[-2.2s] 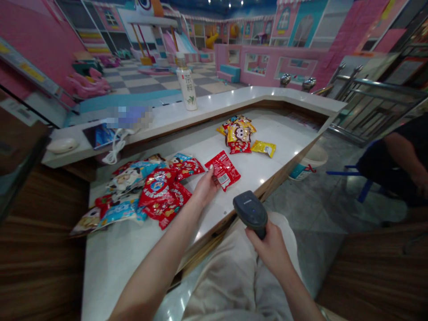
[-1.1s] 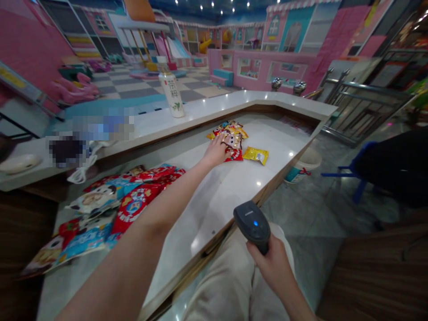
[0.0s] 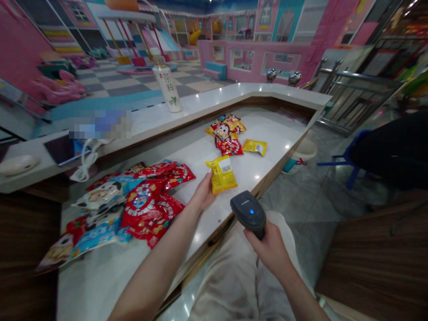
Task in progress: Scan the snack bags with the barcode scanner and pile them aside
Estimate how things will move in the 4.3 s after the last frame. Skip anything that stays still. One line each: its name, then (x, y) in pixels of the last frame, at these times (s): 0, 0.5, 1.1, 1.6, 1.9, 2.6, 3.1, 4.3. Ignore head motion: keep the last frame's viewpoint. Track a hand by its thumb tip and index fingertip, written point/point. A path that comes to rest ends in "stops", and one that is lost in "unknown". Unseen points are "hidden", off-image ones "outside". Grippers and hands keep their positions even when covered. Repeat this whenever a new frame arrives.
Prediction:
dark gray barcode scanner: (249, 213) (251, 206) (252, 206) (259, 212) (259, 211) (262, 208) (259, 209) (244, 211)
yellow monkey snack bag: (222, 175) (222, 175) (223, 176) (181, 154) (151, 164) (146, 164) stops
red snack bag: (229, 146) (229, 146) (229, 146) (229, 146) (229, 146) (233, 148) (224, 161) (221, 168)
left hand: (213, 169)/(222, 169) (221, 174)/(222, 170) (223, 175)/(223, 171) (187, 162)/(181, 148) (164, 162)/(146, 164) (234, 156)/(231, 142) (220, 161)/(224, 160) (214, 168)/(222, 167)
right hand: (248, 229)/(245, 225) (247, 221)/(244, 213) (248, 221)/(246, 215) (255, 226)/(255, 226) (255, 227)/(253, 227) (260, 222)/(259, 223) (257, 225)/(254, 222) (242, 227)/(240, 222)

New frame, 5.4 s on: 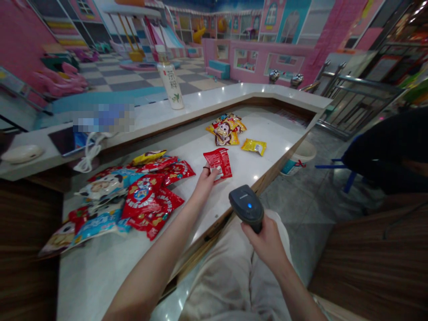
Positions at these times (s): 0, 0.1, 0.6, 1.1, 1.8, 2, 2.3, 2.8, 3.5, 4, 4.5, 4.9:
dark gray barcode scanner: (247, 207) (251, 207) (252, 205) (254, 202) (251, 208) (245, 210) (240, 208) (239, 210) (250, 210) (263, 207) (273, 205) (267, 208)
red snack bag: (218, 164) (215, 157) (174, 156) stops
yellow monkey snack bag: (223, 132) (223, 132) (223, 132) (223, 130) (223, 166) (220, 170) (221, 172) (223, 172) (153, 156) (144, 170) stops
yellow monkey snack bag: (254, 146) (254, 146) (254, 146) (254, 146) (254, 146) (254, 146) (254, 146) (254, 146) (254, 146) (254, 146) (257, 148) (234, 172)
left hand: (219, 167)/(219, 161) (215, 163)/(216, 153) (193, 154)/(182, 149) (230, 134)/(221, 122) (218, 165)/(224, 162) (216, 169)/(221, 168) (217, 168)/(223, 170) (218, 170)/(224, 169) (163, 163)/(152, 150) (238, 159)/(237, 143) (259, 147)/(256, 141) (243, 170)/(231, 162)
right hand: (245, 223)/(243, 219) (248, 222)/(246, 220) (250, 220)/(249, 218) (253, 216)/(251, 214) (250, 223)/(247, 219) (244, 226)/(241, 221) (239, 224)/(237, 219) (238, 225)/(236, 219) (247, 225)/(245, 220) (261, 221)/(259, 220) (270, 217)/(270, 219) (264, 222)/(263, 222)

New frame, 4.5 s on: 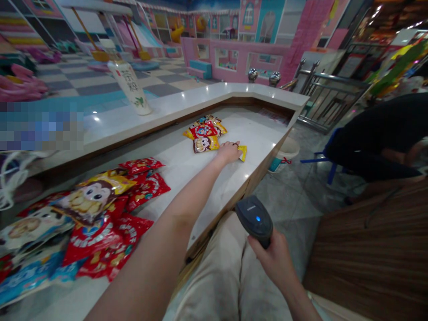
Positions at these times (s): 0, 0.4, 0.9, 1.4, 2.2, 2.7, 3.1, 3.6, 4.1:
dark gray barcode scanner: (255, 219) (248, 226) (228, 228) (221, 227) (230, 228) (234, 222) (244, 200) (247, 185) (245, 193)
yellow monkey snack bag: (239, 152) (215, 181) (195, 191) (197, 192) (187, 186) (139, 201) (144, 202) stops
yellow monkey snack bag: (206, 144) (206, 144) (206, 144) (206, 144) (206, 144) (206, 144) (206, 144) (206, 148) (209, 174)
red snack bag: (204, 131) (204, 131) (204, 131) (204, 131) (204, 131) (204, 131) (208, 129) (210, 136) (214, 157)
yellow monkey snack bag: hidden hidden hidden hidden hidden hidden (187, 134) (187, 134) (189, 151)
yellow monkey snack bag: hidden hidden hidden hidden hidden hidden hidden (221, 131) (228, 151)
yellow monkey snack bag: hidden hidden hidden hidden hidden hidden hidden (215, 122) (220, 139)
left hand: (240, 152)/(237, 144) (223, 179)/(211, 171) (194, 186)/(194, 182) (193, 185)/(195, 182) (189, 183)/(187, 175) (187, 206)/(179, 182) (212, 135)/(206, 121) (213, 126)/(210, 121) (220, 145)/(217, 138)
right hand: (252, 235)/(252, 237) (245, 244)/(244, 243) (227, 249)/(224, 241) (220, 248)/(218, 239) (226, 248)/(225, 242) (233, 240)/(232, 239) (239, 213)/(242, 220) (241, 194)/(243, 201) (239, 207)/(243, 213)

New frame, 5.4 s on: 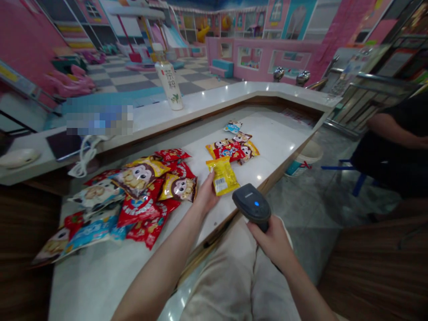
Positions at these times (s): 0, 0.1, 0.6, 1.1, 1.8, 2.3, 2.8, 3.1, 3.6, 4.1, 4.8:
dark gray barcode scanner: (253, 206) (245, 208) (243, 211) (252, 213) (260, 213) (261, 212) (254, 211) (253, 208) (256, 208) (262, 209) (262, 209)
yellow monkey snack bag: (223, 176) (223, 175) (224, 176) (208, 164) (164, 152) stops
red snack bag: (231, 152) (231, 152) (231, 152) (231, 152) (228, 152) (227, 150) (226, 177) (227, 177) (227, 177) (206, 159) (182, 164)
yellow monkey snack bag: (215, 148) (215, 148) (215, 148) (215, 148) (215, 148) (215, 148) (215, 148) (215, 148) (215, 148) (215, 148) (224, 145)
left hand: (216, 169)/(224, 169) (219, 171)/(225, 170) (220, 171)/(226, 171) (204, 159)/(205, 152) (226, 159)/(220, 141) (232, 155)/(229, 145) (223, 172)/(229, 172) (225, 172)/(232, 172) (226, 173)/(231, 172) (211, 163)/(210, 152) (227, 156)/(224, 139)
right hand: (250, 222)/(251, 224) (244, 224)/(243, 223) (242, 227)/(240, 223) (250, 230)/(249, 228) (257, 230)/(257, 231) (258, 229)/(257, 229) (252, 227)/(250, 224) (250, 224)/(246, 216) (253, 225)/(250, 220) (258, 227)/(259, 229) (259, 225)/(258, 223)

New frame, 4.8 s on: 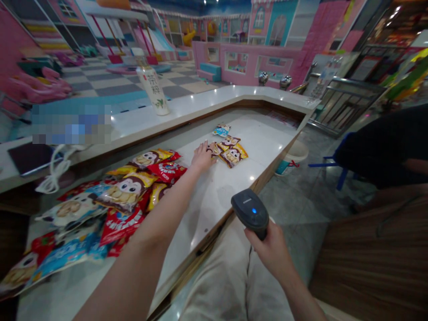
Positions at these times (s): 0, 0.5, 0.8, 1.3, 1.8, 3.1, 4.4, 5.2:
dark gray barcode scanner: (251, 212) (249, 213) (245, 218) (244, 214) (245, 214) (261, 212) (236, 218) (250, 218)
yellow monkey snack bag: (212, 150) (209, 157) (211, 184) (213, 186) (214, 187) (126, 170) stops
yellow monkey snack bag: (234, 155) (234, 155) (234, 155) (234, 155) (234, 155) (235, 155) (219, 179) (179, 157)
left hand: (216, 160)/(212, 143) (209, 157)/(210, 153) (208, 180)/(215, 177) (216, 186)/(222, 181) (216, 187)/(222, 181) (237, 166)/(232, 149) (210, 178)/(221, 175) (183, 168)/(180, 154)
right hand: (249, 229)/(248, 227) (247, 230)/(247, 230) (244, 236)/(242, 233) (242, 231)/(240, 228) (242, 232)/(241, 230) (256, 228)/(257, 230) (236, 237)/(233, 230) (247, 237)/(247, 236)

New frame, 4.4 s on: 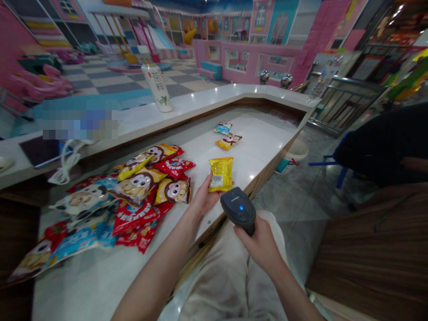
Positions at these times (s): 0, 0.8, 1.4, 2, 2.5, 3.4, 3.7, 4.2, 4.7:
dark gray barcode scanner: (239, 210) (252, 210) (256, 204) (256, 201) (251, 202) (257, 204) (256, 206) (257, 197) (258, 196)
yellow monkey snack bag: (221, 174) (184, 152) (165, 163) stops
yellow monkey snack bag: (229, 141) (229, 141) (229, 141) (229, 146) (224, 172) (171, 156) (131, 166) stops
left hand: (213, 172)/(224, 170) (188, 162)/(185, 149) (223, 151)/(215, 137) (230, 152)/(227, 143) (222, 175)/(223, 171) (175, 167)/(169, 149) (152, 173)/(137, 159) (229, 140)/(223, 128) (227, 138)/(226, 135)
right hand: (239, 226)/(235, 220) (249, 226)/(248, 225) (253, 219)/(253, 221) (255, 215)/(254, 217) (248, 217)/(247, 214) (252, 220)/(253, 223) (251, 220)/(252, 223) (256, 209)/(256, 212) (256, 208)/(256, 210)

